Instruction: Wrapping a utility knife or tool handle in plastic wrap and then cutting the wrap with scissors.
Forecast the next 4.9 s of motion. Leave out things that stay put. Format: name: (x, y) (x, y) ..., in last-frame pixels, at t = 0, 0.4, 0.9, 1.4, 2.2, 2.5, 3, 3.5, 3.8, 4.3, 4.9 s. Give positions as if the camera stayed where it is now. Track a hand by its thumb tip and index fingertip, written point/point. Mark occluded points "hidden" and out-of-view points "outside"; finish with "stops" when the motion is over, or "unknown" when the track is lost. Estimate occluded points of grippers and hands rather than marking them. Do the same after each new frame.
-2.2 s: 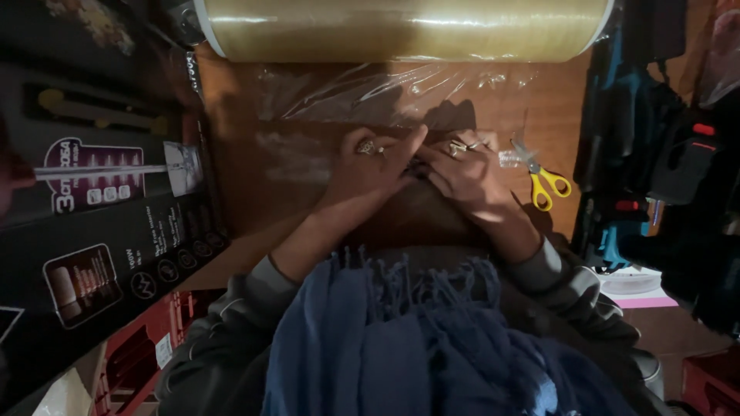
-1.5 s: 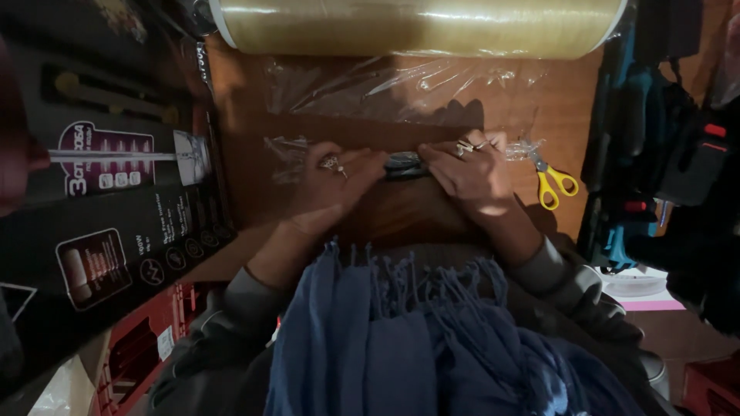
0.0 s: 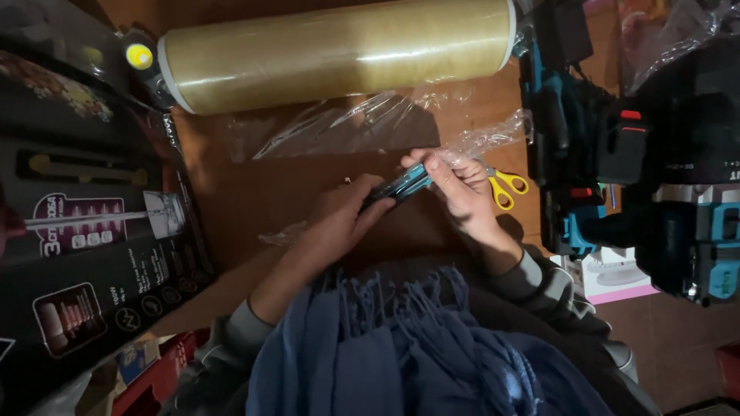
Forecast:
black and teal utility knife: (387, 193) (387, 193) (386, 191) (383, 187) (384, 197) (376, 190) (377, 187) (357, 162) (370, 152) (362, 152) (384, 164)
piece of clear plastic wrap: (402, 185) (401, 186) (400, 184) (396, 177) (400, 189) (393, 178) (397, 182) (357, 162) (366, 146) (358, 145) (379, 153)
left hand: (390, 204)/(381, 186) (389, 204)/(381, 188) (388, 203)/(380, 185) (381, 201)/(374, 184) (383, 210)/(378, 193) (377, 205)/(372, 189) (376, 200)/(368, 181) (350, 185)/(375, 169) (367, 175)/(361, 149) (362, 144)/(369, 125) (387, 168)/(389, 147)
right hand: (434, 163)/(419, 156) (448, 159)/(434, 155) (460, 152)/(444, 153) (508, 131)/(476, 111) (498, 130)/(466, 123) (537, 119)/(497, 95) (451, 159)/(428, 166) (425, 223)/(424, 218) (415, 225)/(419, 216) (401, 214)/(406, 191) (397, 210)/(391, 183)

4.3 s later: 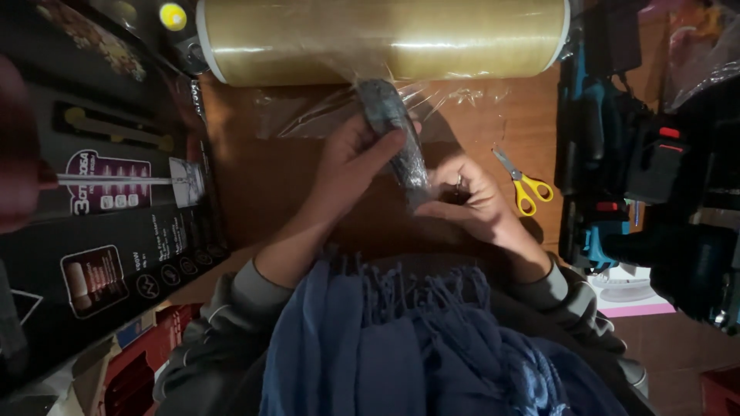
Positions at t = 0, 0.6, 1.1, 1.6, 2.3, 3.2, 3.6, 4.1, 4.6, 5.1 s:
black and teal utility knife: (395, 143) (416, 157) (420, 163) (423, 158) (410, 158) (410, 158) (408, 164) (420, 169) (425, 172) (416, 166)
piece of clear plastic wrap: (392, 136) (412, 146) (417, 149) (413, 143) (393, 144) (395, 141) (393, 143) (404, 146) (408, 143) (391, 146)
left hand: (398, 135)/(406, 117) (420, 163)/(423, 141) (427, 172)/(429, 158) (422, 181)/(418, 147) (410, 168)/(407, 157) (407, 166)/(407, 155) (402, 167)/(406, 122) (430, 184)/(420, 138) (439, 196)/(427, 141) (427, 191)/(422, 137)
right hand: (426, 211)/(435, 187) (423, 206)/(421, 178) (422, 190)/(419, 178) (428, 183)/(430, 161) (412, 211)/(457, 122) (459, 174)/(455, 130) (445, 183)/(418, 183) (455, 175)/(446, 114) (494, 213)/(487, 92) (587, 191)/(557, 89)

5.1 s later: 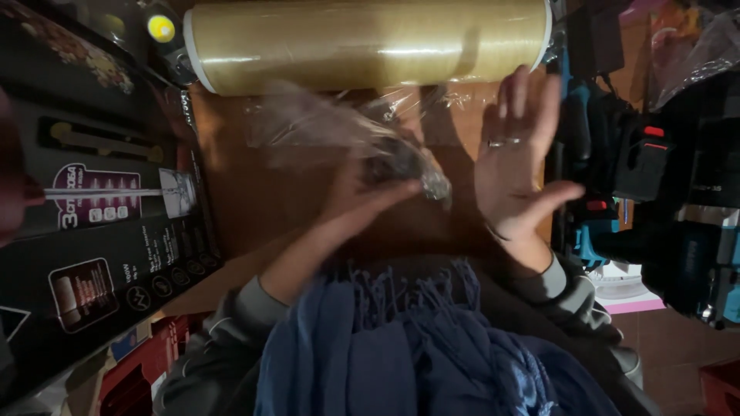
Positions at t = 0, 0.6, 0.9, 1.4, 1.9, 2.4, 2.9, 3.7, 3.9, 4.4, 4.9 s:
black and teal utility knife: (407, 169) (406, 174) (408, 175) (415, 171) (414, 153) (420, 169) (417, 169) (382, 151) (391, 160) (411, 169) (418, 172)
piece of clear plastic wrap: (382, 149) (365, 174) (371, 177) (415, 177) (431, 146) (444, 159) (446, 164) (394, 184) (396, 179) (411, 169) (418, 172)
left hand: (419, 193)/(412, 139) (414, 199)/(416, 152) (416, 200)/(411, 151) (423, 201)/(413, 145) (415, 169)/(415, 142) (426, 186)/(418, 157) (423, 192)/(413, 153) (384, 140)/(400, 125) (399, 156)/(411, 137) (422, 161)/(439, 148) (397, 140)/(437, 150)
right hand: (575, 190)/(543, 89) (396, 210)/(440, 126) (414, 192)/(437, 129) (421, 189)/(427, 144) (424, 192)/(422, 155) (463, 138)/(448, 140) (470, 145)/(454, 153) (416, 240)/(409, 218) (417, 237)/(411, 215) (405, 223)/(411, 205) (402, 209)/(408, 190)

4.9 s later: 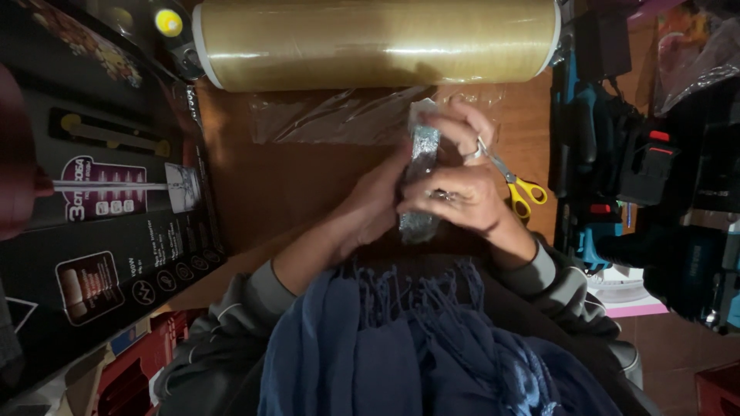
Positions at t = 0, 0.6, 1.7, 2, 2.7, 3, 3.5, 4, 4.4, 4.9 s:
black and teal utility knife: (421, 171) (424, 169) (422, 165) (392, 127) (451, 168) (439, 162) (450, 158) (440, 148) (409, 124) (363, 98)
piece of clear plastic wrap: (421, 171) (424, 169) (422, 165) (392, 127) (451, 168) (439, 162) (450, 158) (440, 148) (409, 124) (363, 98)
left hand: (400, 139)/(439, 150) (380, 143)/(445, 157) (421, 178)/(435, 149) (396, 147)/(393, 115) (390, 193)/(407, 159) (423, 191)/(431, 189) (443, 189)/(447, 182) (430, 182)/(432, 176) (414, 164)/(406, 130) (385, 138)/(384, 118)
right hand: (405, 208)/(411, 189) (402, 201)/(447, 104) (468, 150)/(468, 99) (444, 179)/(435, 137) (504, 141)/(490, 143) (480, 140)/(470, 121) (545, 123)/(562, 53) (501, 157)/(516, 70) (451, 205)/(465, 91) (423, 222)/(401, 139)

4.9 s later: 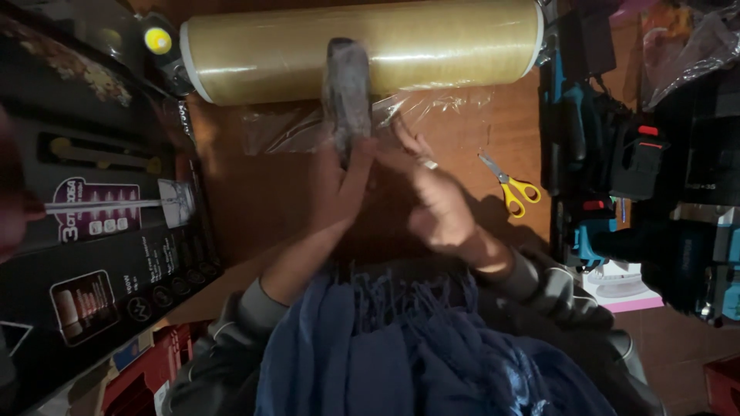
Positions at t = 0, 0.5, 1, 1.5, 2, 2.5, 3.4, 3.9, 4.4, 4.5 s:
black and teal utility knife: (347, 104) (413, 158) (380, 150) (398, 175) (407, 192) (382, 172) (399, 174) (408, 188) (413, 196) (407, 192)
piece of clear plastic wrap: (347, 104) (413, 158) (380, 150) (398, 175) (407, 192) (382, 172) (399, 174) (408, 188) (413, 196) (407, 192)
left hand: (371, 142)/(369, 123) (392, 189)/(381, 154) (395, 168)/(390, 140) (418, 202)/(415, 180) (422, 218)/(418, 196) (399, 188)/(392, 164) (398, 181)/(402, 157) (414, 197)/(415, 169) (422, 207)/(419, 178) (406, 196)/(410, 172)
right hand: (409, 225)/(387, 143) (447, 161)/(453, 133) (420, 172)/(437, 135) (425, 162)/(435, 174) (412, 152)/(402, 141) (435, 179)/(443, 141) (407, 190)/(421, 129) (429, 152)/(430, 167) (458, 127)/(417, 112) (493, 125)/(430, 105)

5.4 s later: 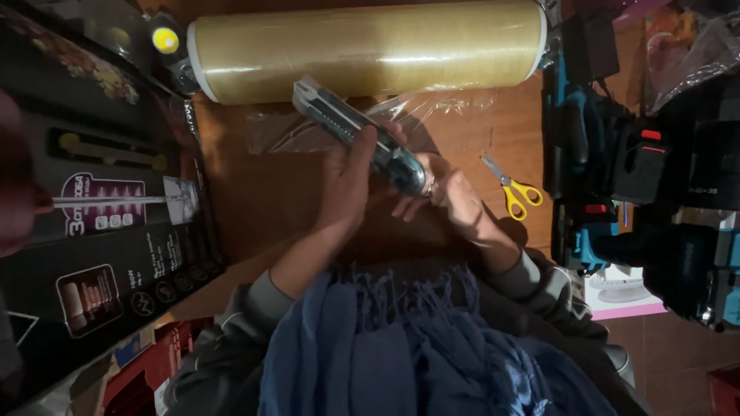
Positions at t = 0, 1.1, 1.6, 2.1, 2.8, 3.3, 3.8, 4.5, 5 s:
black and teal utility knife: (362, 136) (388, 149) (368, 139) (372, 148) (403, 160) (423, 155) (424, 176) (416, 183) (423, 200)
piece of clear plastic wrap: (362, 136) (388, 149) (368, 139) (372, 148) (403, 160) (423, 155) (424, 176) (416, 183) (423, 200)
left hand: (369, 130)/(393, 134) (396, 136)/(412, 144) (350, 116)/(388, 120) (324, 121)/(389, 136) (379, 137)/(422, 140) (410, 162)/(419, 151) (407, 159)/(430, 186) (408, 161)/(437, 171) (420, 170)/(440, 202)
right hand: (455, 175)/(402, 162) (476, 214)/(492, 109) (496, 144)/(440, 118) (424, 184)/(428, 120) (387, 231)/(426, 130) (426, 158)/(416, 126) (440, 152)/(420, 152) (474, 142)/(441, 154) (463, 160)/(428, 156)

